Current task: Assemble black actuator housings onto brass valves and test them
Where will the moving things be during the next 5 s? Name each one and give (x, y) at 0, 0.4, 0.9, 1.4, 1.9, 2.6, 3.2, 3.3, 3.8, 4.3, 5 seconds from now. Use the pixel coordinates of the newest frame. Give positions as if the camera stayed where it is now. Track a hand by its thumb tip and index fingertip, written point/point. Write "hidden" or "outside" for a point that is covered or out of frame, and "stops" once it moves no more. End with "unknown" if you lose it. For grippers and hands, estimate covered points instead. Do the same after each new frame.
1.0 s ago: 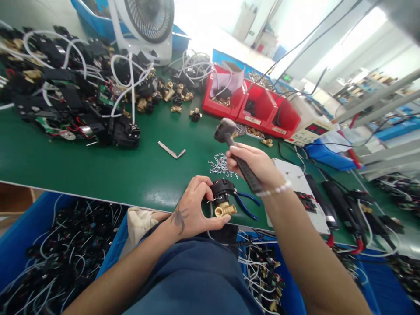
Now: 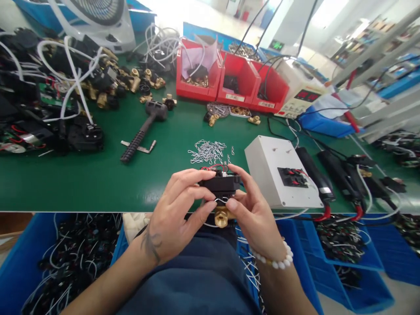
black actuator with brass valve attached: (220, 192) (229, 192) (225, 188) (218, 192) (218, 192) (224, 202) (227, 206) (228, 207) (229, 208) (228, 211) (229, 206)
left hand: (213, 201)/(214, 199) (219, 200)/(222, 193) (220, 178)/(222, 177) (215, 183)/(214, 177) (211, 183)/(213, 178) (214, 187)/(217, 183) (208, 182)/(226, 184) (210, 183)/(228, 185) (216, 192)/(222, 183) (224, 197)/(222, 187) (210, 185)/(227, 183)
right hand: (224, 198)/(227, 166) (232, 196)/(231, 171) (232, 197)/(225, 168) (225, 202)/(220, 173) (235, 194)/(227, 163) (271, 146)/(271, 146) (273, 142)/(275, 149) (275, 141)/(276, 149) (276, 134)/(277, 150) stops

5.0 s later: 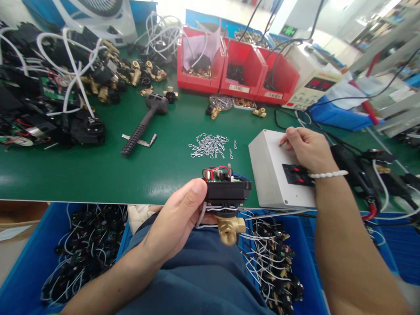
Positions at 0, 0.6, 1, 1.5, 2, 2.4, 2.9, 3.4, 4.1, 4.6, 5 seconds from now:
black actuator with brass valve attached: (226, 199) (224, 195) (225, 201) (225, 203) (227, 204) (225, 201) (220, 191) (214, 184) (188, 194) (178, 197) (181, 200)
left hand: (205, 176)/(226, 176) (198, 173)/(218, 173) (239, 212)/(221, 180) (238, 227)/(224, 181) (243, 228)/(226, 184) (228, 202)/(224, 181) (206, 175)/(223, 177) (195, 173)/(216, 174) (196, 176)/(215, 184) (185, 172)/(210, 191) (183, 183)/(216, 192)
right hand: (282, 123)/(282, 143) (286, 129)/(282, 144) (288, 121)/(281, 144) (283, 125)/(279, 141) (279, 130)/(280, 142) (279, 136)/(279, 142) (278, 138)/(280, 141) (278, 139)/(281, 142) (277, 140)/(280, 142) (276, 139)/(278, 141) (279, 135)/(280, 142)

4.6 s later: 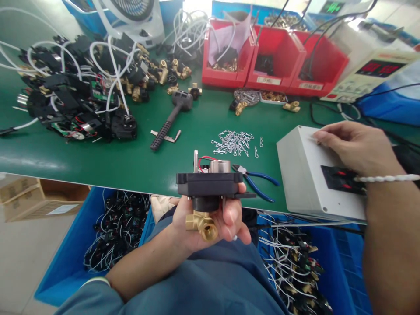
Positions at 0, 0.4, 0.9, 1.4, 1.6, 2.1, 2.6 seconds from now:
black actuator with brass valve attached: (209, 192) (213, 194) (218, 194) (215, 194) (215, 194) (210, 187) (234, 186)
left hand: (217, 167)/(242, 189) (217, 178)/(251, 189) (217, 178)/(257, 186) (216, 183)/(256, 186) (215, 182)/(253, 185) (224, 185)/(246, 184) (213, 170)/(255, 177)

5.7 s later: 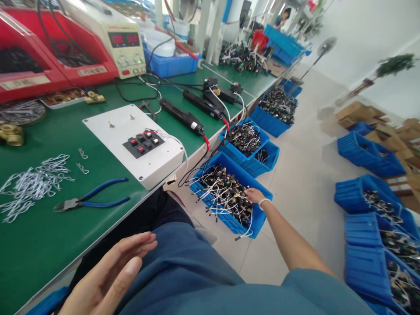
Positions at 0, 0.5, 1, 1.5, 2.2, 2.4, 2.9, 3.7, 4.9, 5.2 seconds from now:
white test lead with black connector: (186, 170) (173, 183) (150, 207) (81, 280) hidden hidden hidden (139, 227) (65, 264) (65, 264)
left hand: (136, 256)/(145, 239) outside/(21, 264) unknown

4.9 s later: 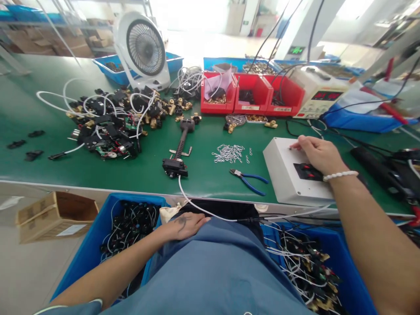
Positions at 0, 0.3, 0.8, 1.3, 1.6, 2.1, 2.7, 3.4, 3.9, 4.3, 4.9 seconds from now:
black actuator housing with white cable: (175, 167) (175, 167) (204, 183) (235, 215) (236, 224) (234, 223) (231, 219) (231, 215) (232, 216) (222, 193) (205, 165)
left hand: (211, 217)/(208, 218) (164, 168)/(162, 166) (205, 187)/(204, 182) (208, 192)/(212, 188) (209, 200)/(217, 199) (211, 208)/(213, 204) (215, 215)/(212, 215) (213, 213)/(216, 209) (212, 215)/(221, 211) (205, 172)/(208, 163) (172, 125)/(165, 123)
right hand: (298, 140)/(291, 148) (319, 131)/(311, 130) (213, 190)/(208, 177) (257, 213)/(225, 187) (263, 221)/(222, 193) (263, 221)/(227, 195) (260, 229)/(231, 196) (262, 224)/(230, 194) (263, 224)/(229, 195) (238, 187)/(220, 189) (212, 195)/(214, 176)

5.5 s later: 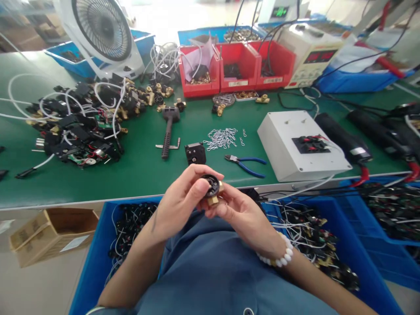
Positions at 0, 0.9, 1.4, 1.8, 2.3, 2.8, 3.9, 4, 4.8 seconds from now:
brass valve with round black collar: (211, 188) (209, 191) (220, 208) (211, 188) (204, 184) (209, 187) (208, 200) stops
blue-handled cutting pliers: (242, 163) (241, 164) (238, 178) (300, 187) (260, 207) (247, 208) stops
left hand: (210, 179)/(218, 178) (210, 194)/(218, 184) (215, 202)/(233, 206) (221, 192)/(218, 184) (221, 190)/(213, 173) (229, 199)/(214, 171) (236, 210)/(221, 194) (236, 209)/(222, 195) (236, 204)/(221, 198)
right hand: (217, 206)/(205, 186) (239, 168)/(241, 167) (246, 180)/(242, 186) (313, 194)/(272, 193) (246, 199)/(235, 202) (235, 192)/(228, 216) (236, 202)/(236, 234) (235, 204)/(237, 239) (235, 200)/(240, 246)

